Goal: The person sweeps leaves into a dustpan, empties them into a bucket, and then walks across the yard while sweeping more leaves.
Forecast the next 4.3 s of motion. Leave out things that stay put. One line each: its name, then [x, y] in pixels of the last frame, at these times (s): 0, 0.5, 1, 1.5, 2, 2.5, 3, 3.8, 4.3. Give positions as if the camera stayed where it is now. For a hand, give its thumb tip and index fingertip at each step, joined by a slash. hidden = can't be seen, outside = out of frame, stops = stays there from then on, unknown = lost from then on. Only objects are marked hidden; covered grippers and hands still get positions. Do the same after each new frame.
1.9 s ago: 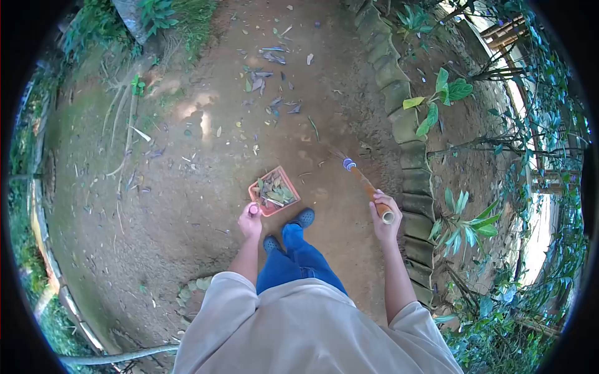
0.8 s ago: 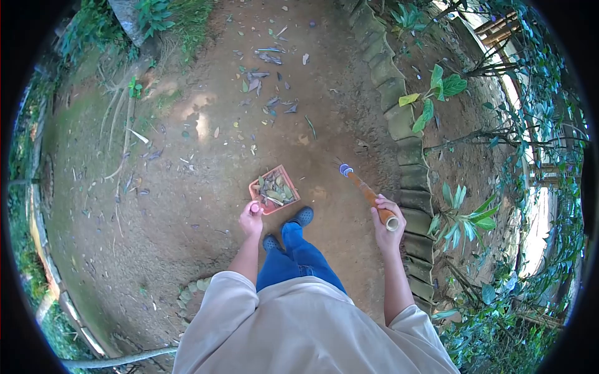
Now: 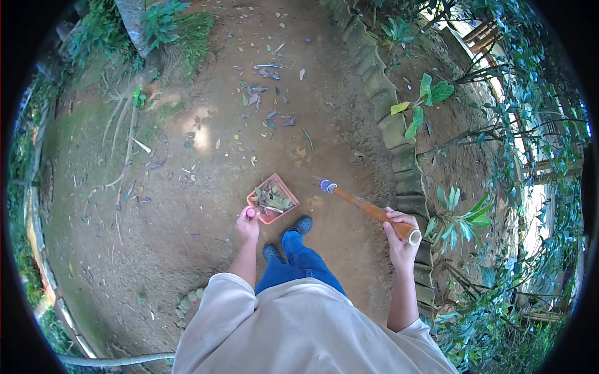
stick broom with bamboo handle: [354, 200] [352, 173] [367, 87] [357, 90] [366, 87] [358, 100] [363, 106] [320, 115] [269, 100]
orange long-handled dustpan: [271, 199] [267, 188] [286, 142] [296, 128] [295, 130] [295, 135] [291, 141] [253, 177] [235, 180]
pile of dry leaves: [273, 197] [269, 186] [287, 140] [297, 127] [297, 128] [297, 133] [293, 140] [255, 176] [234, 178]
left hand: [258, 213]/[251, 205] [254, 201]/[246, 194] [275, 158]/[267, 152] [287, 148]/[281, 141] [289, 148]/[282, 142] [289, 151]/[282, 145] [285, 158]/[277, 152] [247, 198]/[237, 196] [243, 198]/[233, 198]
right hand: [385, 225]/[393, 221] [379, 187]/[386, 184] [379, 99]/[384, 95] [370, 105]/[374, 101] [395, 98]/[400, 92] [373, 116]/[378, 111] [397, 113]/[403, 107] [349, 116]/[353, 112] [290, 109]/[290, 103]

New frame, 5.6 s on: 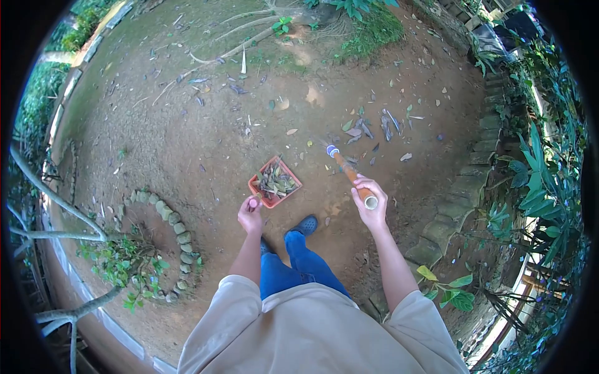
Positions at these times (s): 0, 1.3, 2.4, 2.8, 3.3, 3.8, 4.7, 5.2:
stick broom with bamboo handle: [345, 167] [349, 178] [337, 172] [333, 142] [289, 151] [275, 166] [293, 182] [339, 218]
orange long-handled dustpan: [274, 183] [271, 185] [270, 183] [263, 173] [248, 167] [240, 166] [244, 169] [268, 176]
pile of dry leaves: [275, 180] [272, 182] [271, 180] [265, 171] [250, 165] [241, 165] [246, 168] [269, 175]
left hand: [260, 204]/[252, 196] [260, 208]/[251, 200] [256, 204]/[249, 199] [248, 196]/[241, 191] [236, 188]/[230, 182] [229, 184]/[223, 178] [229, 186]/[224, 179] [249, 192]/[246, 183]
right hand: [354, 190]/[359, 188] [360, 191]/[364, 182] [364, 197]/[365, 188] [346, 160]/[350, 153] [296, 180]/[298, 172] [289, 198]/[289, 191] [308, 210]/[309, 205] [342, 245]/[347, 240]

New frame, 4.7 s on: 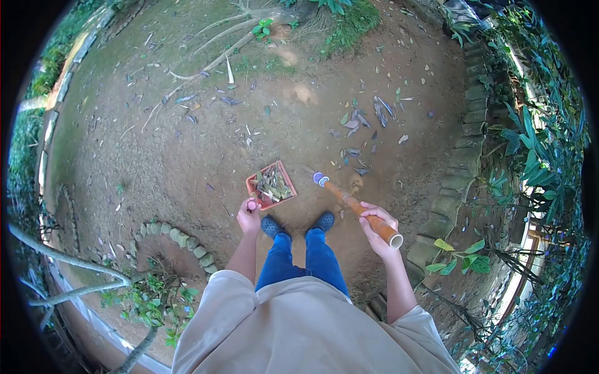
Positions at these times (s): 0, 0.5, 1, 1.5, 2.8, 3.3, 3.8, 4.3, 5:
stick broom with bamboo handle: [343, 197] [383, 219] [401, 256] [397, 279] [436, 236] [418, 196] [430, 196] [428, 193] [400, 239]
orange long-handled dustpan: [271, 186] [296, 189] [327, 208] [336, 224] [349, 192] [342, 175] [343, 176] [346, 191] [328, 223]
pile of dry leaves: [272, 184] [297, 187] [329, 208] [338, 223] [351, 190] [344, 174] [345, 175] [346, 189] [329, 221]
left hand: [259, 205]/[253, 199] [281, 207]/[276, 199] [308, 224]/[307, 215] [318, 231]/[316, 224] [330, 192]/[326, 183] [328, 187]/[325, 180] [325, 189]/[322, 182] [330, 208]/[323, 202] [312, 239]/[306, 235]
right hand: [362, 220]/[364, 215] [390, 241]/[393, 237] [401, 269]/[404, 268] [400, 298]/[402, 297] [436, 252]/[439, 252] [422, 218]/[425, 216] [441, 222]/[444, 219] [437, 213]/[440, 210] [415, 257]/[418, 254]

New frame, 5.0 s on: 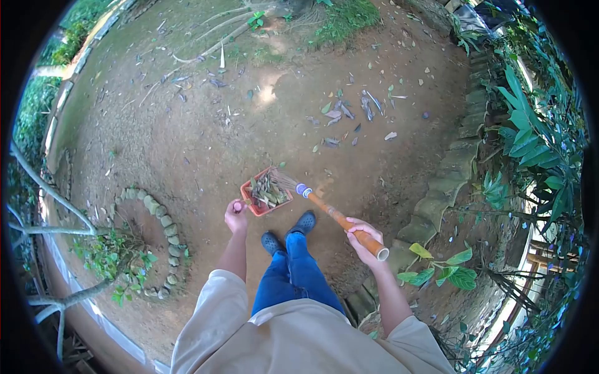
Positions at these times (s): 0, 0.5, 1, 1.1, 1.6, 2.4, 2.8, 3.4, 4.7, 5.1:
stick broom with bamboo handle: [327, 209] [329, 217] [292, 219] [291, 229] [326, 234] [314, 246] [322, 232] [298, 230] [368, 210] [361, 207]
orange long-handled dustpan: [266, 192] [255, 201] [252, 209] [252, 210] [253, 213] [260, 212] [253, 212] [243, 217] [278, 199] [295, 183]
pile of dry leaves: [268, 190] [256, 200] [254, 207] [254, 208] [255, 211] [261, 210] [254, 209] [244, 214] [280, 197] [297, 180]
left hand: [245, 206]/[239, 200] [239, 218]/[232, 212] [236, 225]/[229, 220] [235, 225]/[228, 220] [238, 227]/[232, 221] [241, 227]/[236, 221] [233, 232]/[226, 227] [228, 236]/[221, 230] [263, 214]/[257, 207] [282, 199]/[276, 193]
right hand: [349, 237]/[352, 233] [347, 244]/[350, 241] [308, 248]/[308, 242] [310, 258]/[310, 252] [341, 260]/[343, 257] [332, 266]/[334, 265] [340, 253]/[341, 251] [303, 256]/[306, 251] [378, 232]/[382, 228] [376, 232]/[380, 229]

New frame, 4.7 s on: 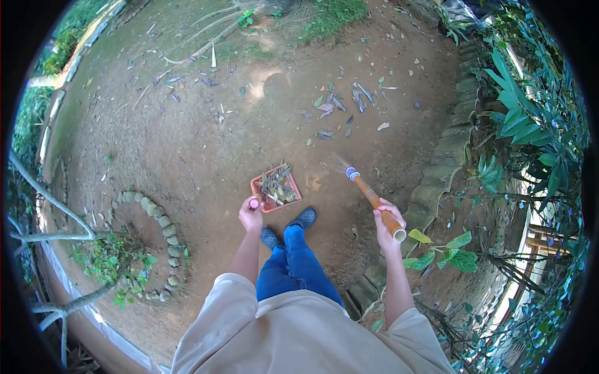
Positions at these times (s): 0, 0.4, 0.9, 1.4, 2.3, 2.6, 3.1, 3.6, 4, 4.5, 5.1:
stick broom with bamboo handle: [366, 191] [359, 189] [393, 155] [376, 138] [381, 133] [375, 134] [362, 123] [360, 97] [346, 78] [347, 98] [352, 109]
orange long-handled dustpan: [275, 189] [291, 173] [299, 156] [296, 137] [292, 129] [294, 127] [291, 129] [283, 118] [274, 113] [274, 119] [268, 132]
pile of dry leaves: [277, 186] [293, 169] [301, 153] [297, 134] [294, 126] [296, 124] [294, 125] [285, 114] [276, 111] [276, 116] [270, 129]
left hand: [262, 204]/[255, 198] [279, 189]/[273, 183] [280, 170]/[273, 163] [282, 150]/[276, 144] [278, 146]/[272, 139] [278, 146]/[273, 138] [272, 143]/[266, 136] [263, 133]/[256, 126] [262, 131]/[255, 125] [257, 137]/[249, 132] [253, 150]/[246, 144]
right hand: [377, 212]/[380, 208] [375, 213]/[378, 210] [416, 181]/[420, 176] [384, 160]/[388, 156] [394, 156]/[396, 151] [386, 154]/[389, 150] [388, 151]/[393, 146] [383, 124]/[385, 119] [358, 97]/[360, 92] [375, 117]/[376, 112] [370, 132]/[370, 126]

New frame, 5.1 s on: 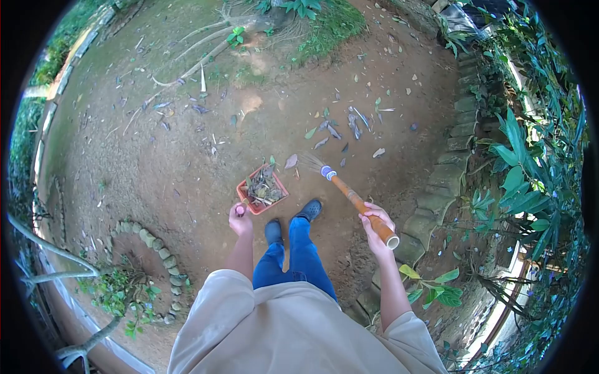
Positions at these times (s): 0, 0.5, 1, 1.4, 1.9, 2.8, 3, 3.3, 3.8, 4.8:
stick broom with bamboo handle: [348, 193] [319, 213] [326, 201] [308, 182] [309, 212] [316, 195] [300, 203] [300, 218] [321, 209] [291, 192]
orange long-handled dustpan: [262, 190] [259, 193] [258, 193] [255, 198] [255, 199] [247, 201] [247, 200] [247, 200] [249, 198] [237, 199]
pile of dry leaves: [264, 187] [261, 189] [259, 191] [256, 194] [256, 197] [248, 200] [248, 199] [246, 201] [250, 197] [237, 197]
left hand: [248, 209]/[241, 204] [247, 221]/[240, 216] [243, 227]/[238, 223] [242, 231]/[238, 232] [244, 234]/[237, 229] [239, 234]/[236, 235] [237, 233]/[234, 233] [237, 235]/[234, 235] [241, 233]/[237, 234] [233, 235]/[230, 234]
right hand: [365, 217]/[365, 214] [337, 238]/[339, 234] [347, 232]/[349, 227] [321, 211]/[323, 207] [337, 241]/[338, 236] [330, 218]/[332, 215] [316, 226]/[317, 222] [327, 243]/[327, 240] [333, 233]/[335, 230] [311, 219]/[313, 213]

